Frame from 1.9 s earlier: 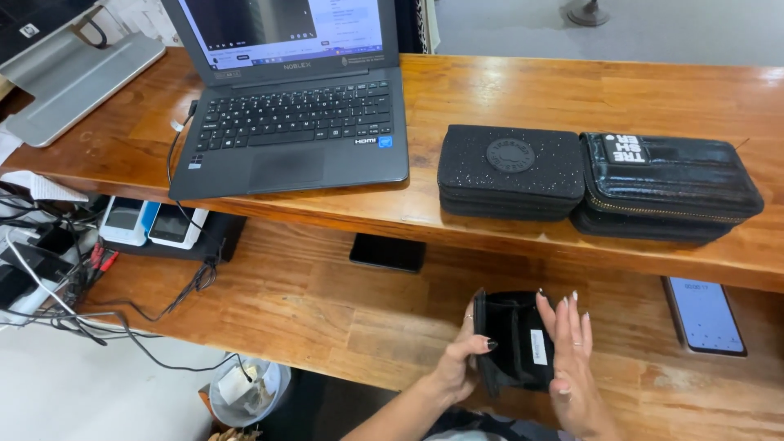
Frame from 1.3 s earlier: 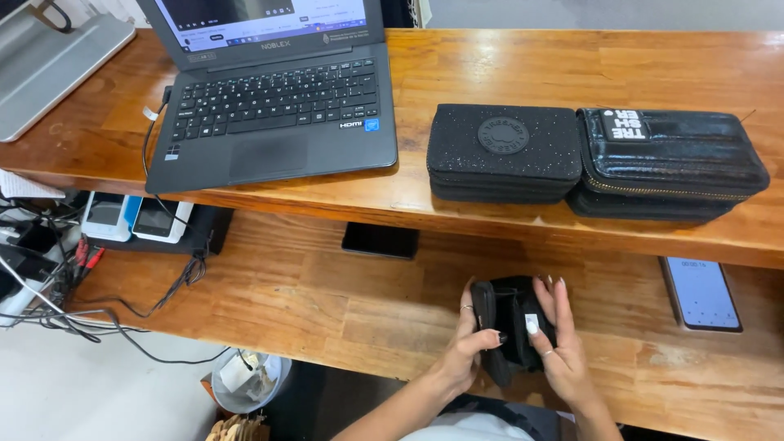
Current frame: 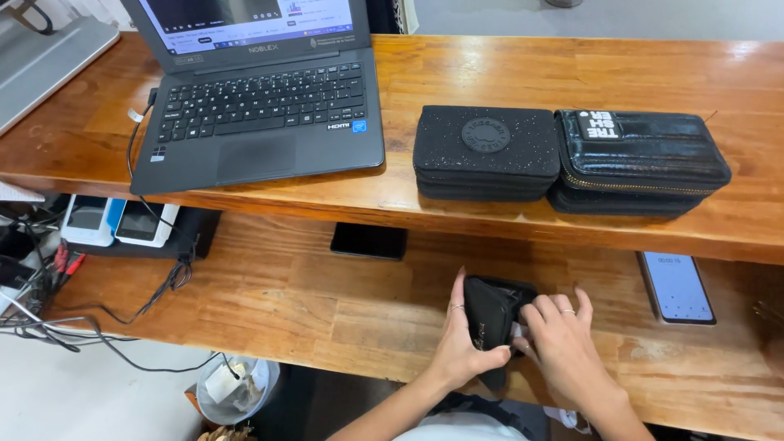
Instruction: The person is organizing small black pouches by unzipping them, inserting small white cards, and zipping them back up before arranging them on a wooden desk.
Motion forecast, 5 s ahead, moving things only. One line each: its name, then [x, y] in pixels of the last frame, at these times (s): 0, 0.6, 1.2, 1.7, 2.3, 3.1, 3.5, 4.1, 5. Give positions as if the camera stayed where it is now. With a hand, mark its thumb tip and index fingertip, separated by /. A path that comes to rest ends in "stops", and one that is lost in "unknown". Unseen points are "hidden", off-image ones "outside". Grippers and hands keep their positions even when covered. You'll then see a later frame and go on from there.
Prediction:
black wallet with gold Trendy logo: [494, 323] [494, 325] [486, 324] [501, 323] [472, 266] [431, 255] stops
black speckled wallet with round emblem: [486, 145] [486, 145] [486, 145] [486, 145] [486, 145] [503, 170] [498, 331] [499, 325] [478, 308]
small white card: [516, 333] [522, 332] [579, 315] [599, 329] stops
left hand: [505, 348]/[460, 269] [503, 338]/[455, 273] [493, 326]/[463, 284] [491, 320]/[488, 295] [490, 320]/[446, 261] [478, 237]/[494, 101] [484, 386]/[496, 284] [508, 346]/[484, 277] [462, 269]/[494, 313]
right hand: [517, 335]/[528, 326] [518, 343]/[530, 317] [588, 314]/[594, 312] [608, 330]/[625, 327] [483, 278]/[495, 254] [503, 287]/[485, 258] [532, 280]/[497, 260] [548, 308]/[547, 306] [500, 382]/[494, 374]

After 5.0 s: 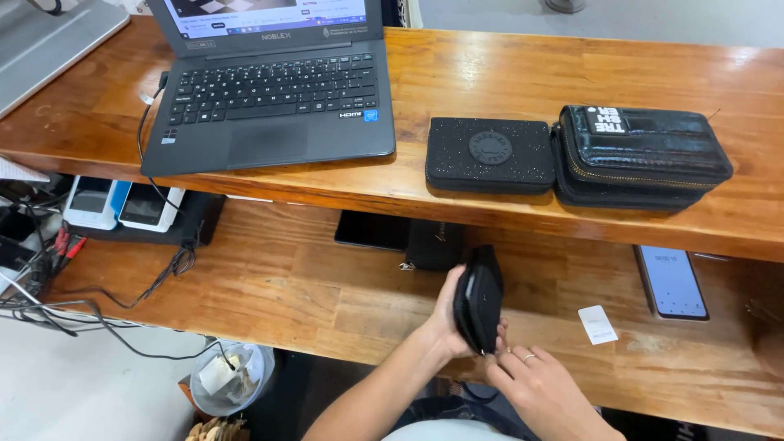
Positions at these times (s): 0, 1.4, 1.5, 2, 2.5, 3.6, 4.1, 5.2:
black speckled wallet with round emblem: [479, 300] [504, 321] [505, 317] [497, 322] [497, 312] [518, 311] [527, 358] [496, 257]
white foam square: hidden [510, 297] [514, 294] [581, 297] [574, 295] stops
left hand: [463, 262]/[493, 306] [497, 317]/[481, 266] [500, 317]/[478, 261] [502, 314]/[474, 272] [487, 304]/[472, 289] [501, 310]/[497, 296] [513, 364]/[528, 335] [482, 302]/[461, 254]
right hand: [499, 373]/[492, 365] [512, 339]/[520, 291] [516, 328]/[525, 297] [604, 318]/[624, 313] [536, 342]/[529, 317] [568, 341]/[574, 337] [564, 307]/[553, 299] [516, 261]/[533, 242]

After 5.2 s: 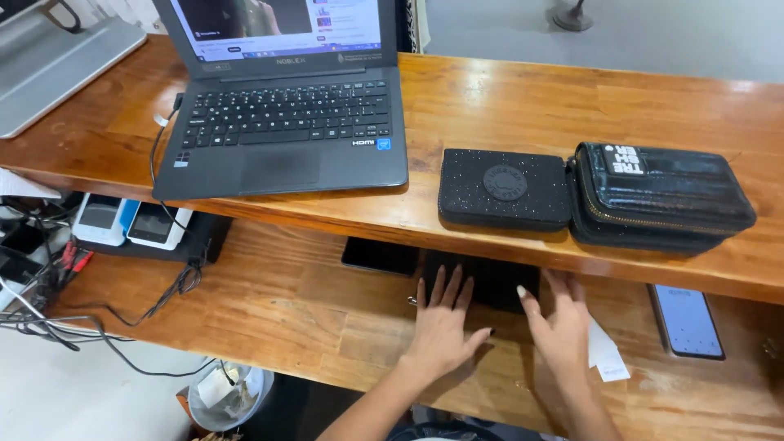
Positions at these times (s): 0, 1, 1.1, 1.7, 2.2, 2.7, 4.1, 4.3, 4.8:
black speckled wallet with round emblem: [505, 189] [508, 341] [512, 353] [512, 367] [524, 328] [548, 348] [532, 348] [532, 352] [498, 332]
white foam square: hidden hidden hidden hidden hidden hidden [547, 352] [546, 355] [556, 379]
left hand: [490, 331]/[469, 279] [470, 335]/[489, 308] [476, 350]/[498, 319] [491, 355]/[501, 333] [492, 315]/[493, 308] [515, 335]/[517, 320] [527, 381]/[493, 296] [530, 384]/[493, 299] [477, 346]/[489, 312]
right hand: [526, 291]/[543, 271] [536, 389]/[511, 354] [565, 391]/[544, 339] [558, 328]/[552, 319] [559, 379]/[567, 369] [584, 400]/[582, 372] [525, 397]/[552, 333] [531, 393]/[551, 333] [562, 425]/[597, 375]

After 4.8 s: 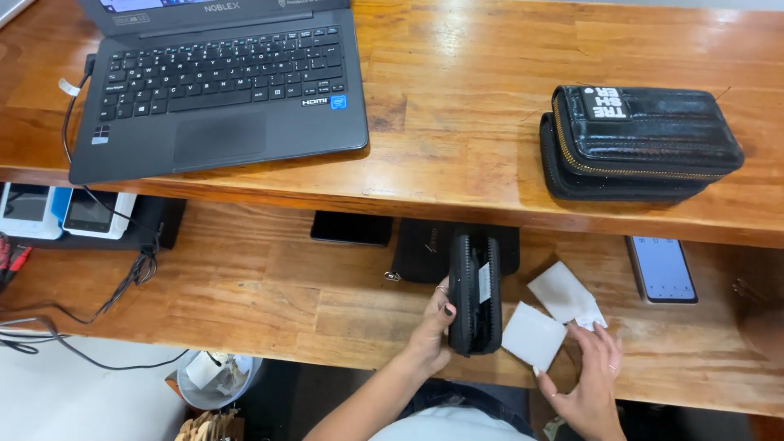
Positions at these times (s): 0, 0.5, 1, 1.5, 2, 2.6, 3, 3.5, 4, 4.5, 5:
black speckled wallet with round emblem: [475, 294] [475, 289] [429, 248] [428, 246] [429, 248] [428, 247] [428, 247] [435, 260] [455, 292] [488, 305] [514, 321]
white foam square: [560, 290] [560, 290] [560, 290] [560, 290] [560, 290] [560, 290] [560, 290] [560, 290] [552, 277] [548, 260] [548, 260]
white foam square: [533, 336] [535, 336] [535, 336] [535, 336] [535, 336] [535, 336] [530, 330] [533, 322] [545, 305] [554, 320] [551, 333]
left hand: [453, 310]/[466, 274] [484, 309]/[471, 283] [434, 243]/[411, 214] [427, 243]/[393, 210] [453, 268]/[391, 218] [445, 283]/[424, 235] [471, 272]/[417, 208] [452, 272]/[406, 214] [451, 312]/[424, 243] [485, 321]/[456, 252] [512, 350]/[483, 265]
right hand: [541, 375]/[574, 326] [482, 353]/[485, 336] [486, 366]/[481, 342] [533, 359]/[530, 337] [595, 323]/[611, 306] [534, 323]/[532, 312] [533, 332]/[553, 297] [517, 342]/[531, 313] [550, 318]/[558, 301] [567, 324]/[596, 299] [547, 333]/[581, 317]

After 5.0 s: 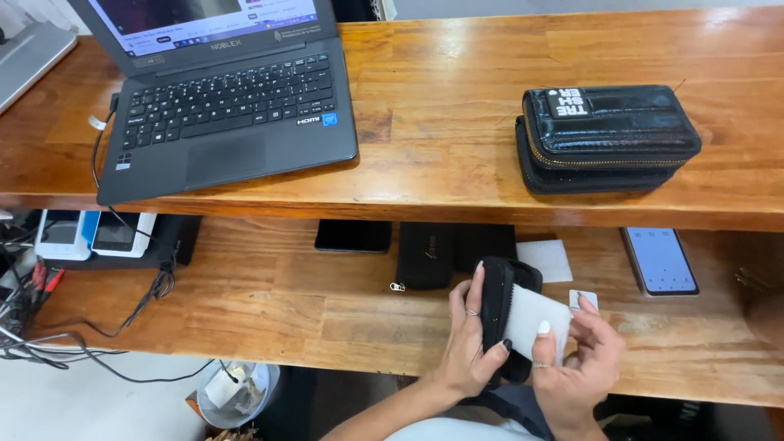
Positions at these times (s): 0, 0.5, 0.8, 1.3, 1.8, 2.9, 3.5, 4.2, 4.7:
black wallet with gold Trendy logo: [425, 256] [425, 256] [425, 256] [425, 256] [425, 256] [425, 256] [423, 253] [421, 277] [477, 298]
black speckled wallet with round emblem: [507, 318] [505, 310] [496, 306] [499, 317] [496, 299] [523, 360] [524, 338] [444, 306] [444, 306]
small white card: [584, 304] [584, 304] [584, 304] [584, 304] [584, 304] [584, 304] [584, 304] [583, 308] [580, 321]
white foam square: [537, 325] [523, 323] [504, 317] hidden hidden hidden hidden hidden hidden
left hand: [505, 345]/[477, 267] [498, 347]/[470, 268] [489, 335]/[462, 266] [483, 315]/[472, 287] [470, 291]/[472, 281] [527, 360]/[526, 316] [459, 273]/[426, 222] [416, 288]/[401, 235] [463, 319]/[455, 240]
right hand: [544, 331]/[576, 314] [531, 326]/[551, 317] [495, 358]/[499, 296] [507, 346]/[533, 293] [527, 366]/[531, 352] [582, 279]/[552, 274] [556, 323]/[555, 301] [567, 313]/[593, 291] [571, 317]/[600, 300]

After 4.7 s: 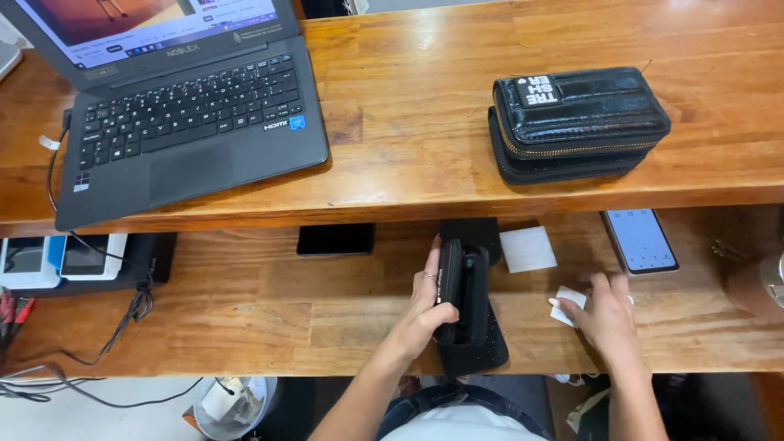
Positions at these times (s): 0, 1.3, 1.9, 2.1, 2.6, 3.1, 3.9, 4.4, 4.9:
black wallet with gold Trendy logo: [463, 294] [490, 299] [497, 297] [491, 298] [483, 301] [460, 277] [502, 357] [525, 302] [489, 323]
black speckled wallet with round emblem: [479, 343] [479, 343] [479, 343] [479, 343] [479, 343] [479, 343] [479, 343] [454, 332] [445, 317]
small white card: [568, 306] [520, 302] [523, 296] hidden hidden hidden hidden hidden hidden
left hand: [452, 316]/[439, 236] [497, 332]/[450, 247] [505, 340]/[447, 250] [500, 327]/[445, 250] [478, 312]/[470, 284] [457, 285]/[455, 272] [489, 370]/[479, 333] [467, 286]/[466, 256] [449, 340]/[430, 294]
right hand: [560, 301]/[587, 282] [530, 307]/[550, 291] [523, 298]/[532, 287] [523, 329]/[518, 280] [505, 338]/[524, 294] [518, 335]/[513, 323] [504, 300]/[499, 303] [550, 276]/[553, 257] [508, 296]/[506, 279]

